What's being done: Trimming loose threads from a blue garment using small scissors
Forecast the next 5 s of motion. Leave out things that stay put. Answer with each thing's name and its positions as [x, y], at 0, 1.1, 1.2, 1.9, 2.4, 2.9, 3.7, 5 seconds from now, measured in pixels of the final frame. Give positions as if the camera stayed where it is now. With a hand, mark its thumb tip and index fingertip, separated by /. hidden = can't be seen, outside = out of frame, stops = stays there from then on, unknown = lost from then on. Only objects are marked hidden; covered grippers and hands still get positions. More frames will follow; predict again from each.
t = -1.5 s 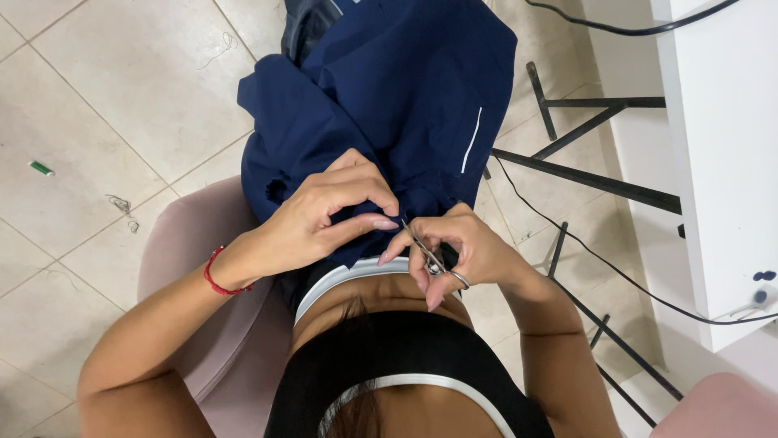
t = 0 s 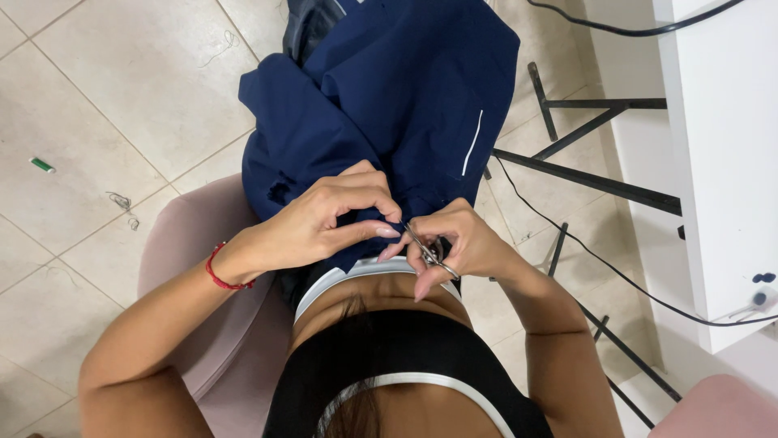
navy blue garment: [381, 112] [387, 113] [389, 115] [386, 120] [391, 123] [386, 152] [389, 125] [344, 154]
small metal scissors: [427, 251] [468, 222] [438, 209] [473, 195] [485, 183] [534, 154] [678, 59] [435, 152]
left hand: [390, 230]/[397, 231] [392, 229]/[399, 228] [391, 230]/[396, 221] [325, 174]/[322, 174] [387, 207]/[386, 152] [184, 159]/[185, 174] outside [321, 214]/[313, 234]
right hand: [415, 301]/[421, 269] [414, 239]/[424, 196] [400, 230]/[408, 199] [421, 186]/[439, 189] [439, 161]/[462, 170] [499, 127]/[514, 133] [583, 46]/outside [379, 167]/[404, 159]

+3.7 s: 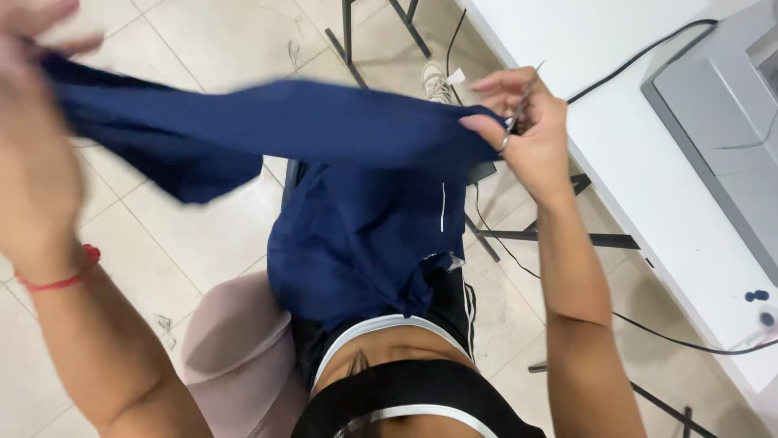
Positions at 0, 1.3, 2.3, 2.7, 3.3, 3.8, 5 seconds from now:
navy blue garment: [346, 176] [326, 207] [364, 210] [362, 226] [351, 230] [348, 232] [348, 218]
small metal scissors: [519, 112] [374, 185] [429, 300] [432, 340] [393, 339] [397, 340] [440, 295]
left hand: [52, 52]/[76, 31] [312, 252]/[308, 270] [363, 284]/[367, 292] [364, 304]/[372, 311] [369, 331]/[358, 330] [362, 328]/[355, 335] [338, 299]/[343, 309]
right hand: [462, 116]/[482, 86] [341, 201]/[355, 192] [404, 281]/[398, 280] [441, 397]/[382, 343] [373, 385]/[367, 359] [372, 383]/[376, 361] [403, 272]/[409, 277]

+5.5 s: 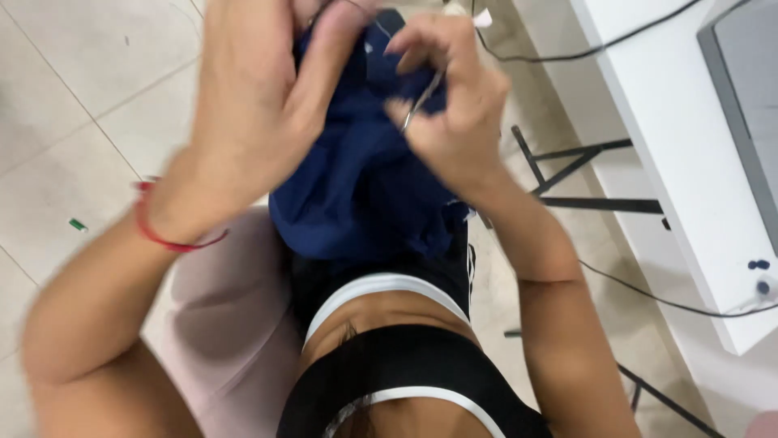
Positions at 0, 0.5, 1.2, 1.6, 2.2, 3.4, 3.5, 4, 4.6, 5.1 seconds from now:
navy blue garment: [365, 158] [381, 128] [382, 152] [380, 154] [378, 148] [378, 153] [379, 154] stops
small metal scissors: [422, 100] [449, 188] [469, 251] [494, 255] [411, 240] [405, 247] [403, 244] stops
right hand: [387, 100]/[407, 43] outside [446, 237]/[447, 230] [444, 274]/[457, 210] [404, 262]/[399, 262] [389, 267]/[396, 265] [390, 263]/[400, 266] [382, 265]/[402, 272] [383, 264]/[404, 268] [384, 258]/[404, 266]

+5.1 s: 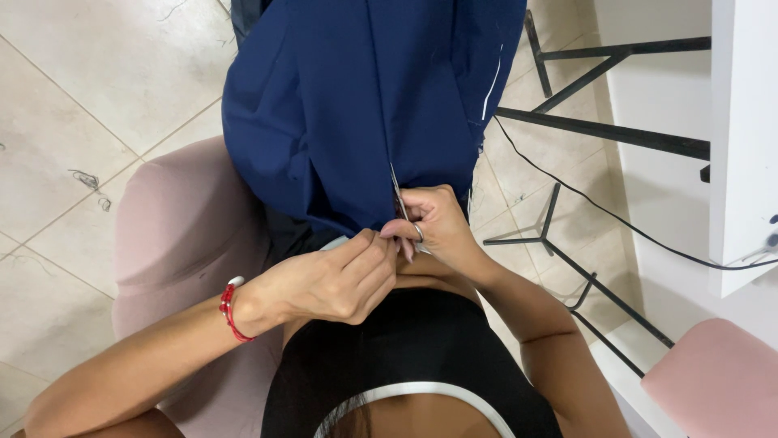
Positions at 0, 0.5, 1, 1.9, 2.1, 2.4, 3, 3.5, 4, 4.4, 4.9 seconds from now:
navy blue garment: [367, 109] [368, 107] [366, 106] [381, 86] [386, 82] [387, 82] [389, 91] [388, 97] stops
small metal scissors: [401, 204] [401, 199] [424, 206] [450, 176] [454, 182] [454, 184] [480, 259] [438, 237] stops
left hand: [389, 279]/[392, 252] [392, 284]/[394, 258] [383, 283]/[390, 265] [325, 193]/[332, 171] [401, 179]/[385, 158] [385, 186]/[398, 174] [402, 208]/[405, 200] [408, 238]/[417, 208] [408, 243]/[421, 212] stops
right hand: [378, 231]/[401, 237] [378, 226]/[405, 231] [392, 231]/[405, 218] [423, 161]/[421, 157] [427, 167]/[425, 160] [431, 171]/[429, 166] [450, 293]/[439, 269] [416, 279]/[417, 259] [410, 268]/[420, 260] [412, 265]/[428, 259] [416, 269]/[429, 253]

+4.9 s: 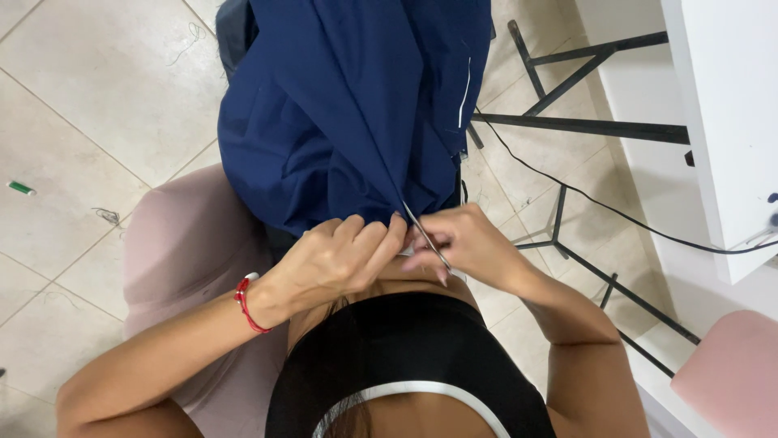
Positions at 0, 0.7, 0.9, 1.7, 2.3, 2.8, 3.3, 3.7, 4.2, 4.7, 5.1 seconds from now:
navy blue garment: [353, 109] [358, 101] [356, 101] [352, 89] [318, 84] [299, 68] [324, 40] [309, 41] [319, 46] [289, 68] [293, 85]
small metal scissors: [424, 236] [452, 194] [444, 219] [396, 224] [372, 208] [366, 207] [376, 198] [358, 173] [376, 157] [367, 202] [410, 184]
left hand: [386, 242]/[397, 219] [314, 188]/[315, 188] [386, 196]/[359, 171] [365, 182]/[365, 197] [343, 197]/[343, 186] [336, 196]/[336, 188] [345, 187]/[344, 179] [294, 178]/[285, 168] [282, 168]/[278, 176] [287, 225]/[282, 223] [333, 191]/[329, 184]
right hand: [401, 271]/[413, 254] [422, 170]/[424, 175] [415, 189]/[418, 198] [377, 268]/[376, 245] [365, 249]/[362, 223] [361, 251]/[358, 218] [372, 246]/[369, 214] [352, 158]/[359, 145] [388, 128]/[381, 146] [366, 185]/[366, 192] [374, 177]/[371, 172]

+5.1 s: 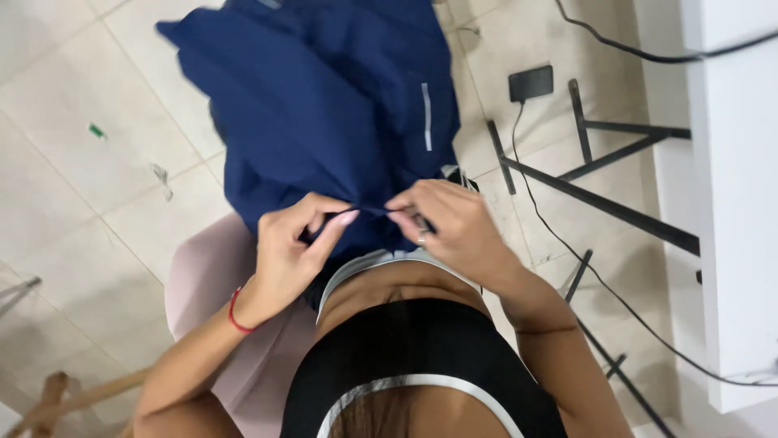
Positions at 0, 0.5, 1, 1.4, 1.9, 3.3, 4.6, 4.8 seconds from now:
navy blue garment: [334, 116] [310, 133] [304, 134] [296, 137] [293, 137] [306, 127] [292, 140] [292, 139]
small metal scissors: [422, 226] [385, 259] [376, 250] [370, 242] [376, 243] [385, 220] [378, 243] [380, 241]
left hand: [352, 216]/[349, 208] [343, 228]/[350, 224] [326, 236]/[339, 234] [310, 239]/[334, 235] [307, 243]/[334, 235] [326, 230]/[298, 207] [320, 245]/[331, 252] [321, 245]/[333, 243]
right hand: [390, 213]/[389, 207] [373, 313]/[364, 286] [357, 296]/[353, 277] [347, 279]/[348, 266] [358, 286]/[354, 270] [362, 197]/[357, 200] [360, 288]/[363, 271] [361, 283]/[364, 268]

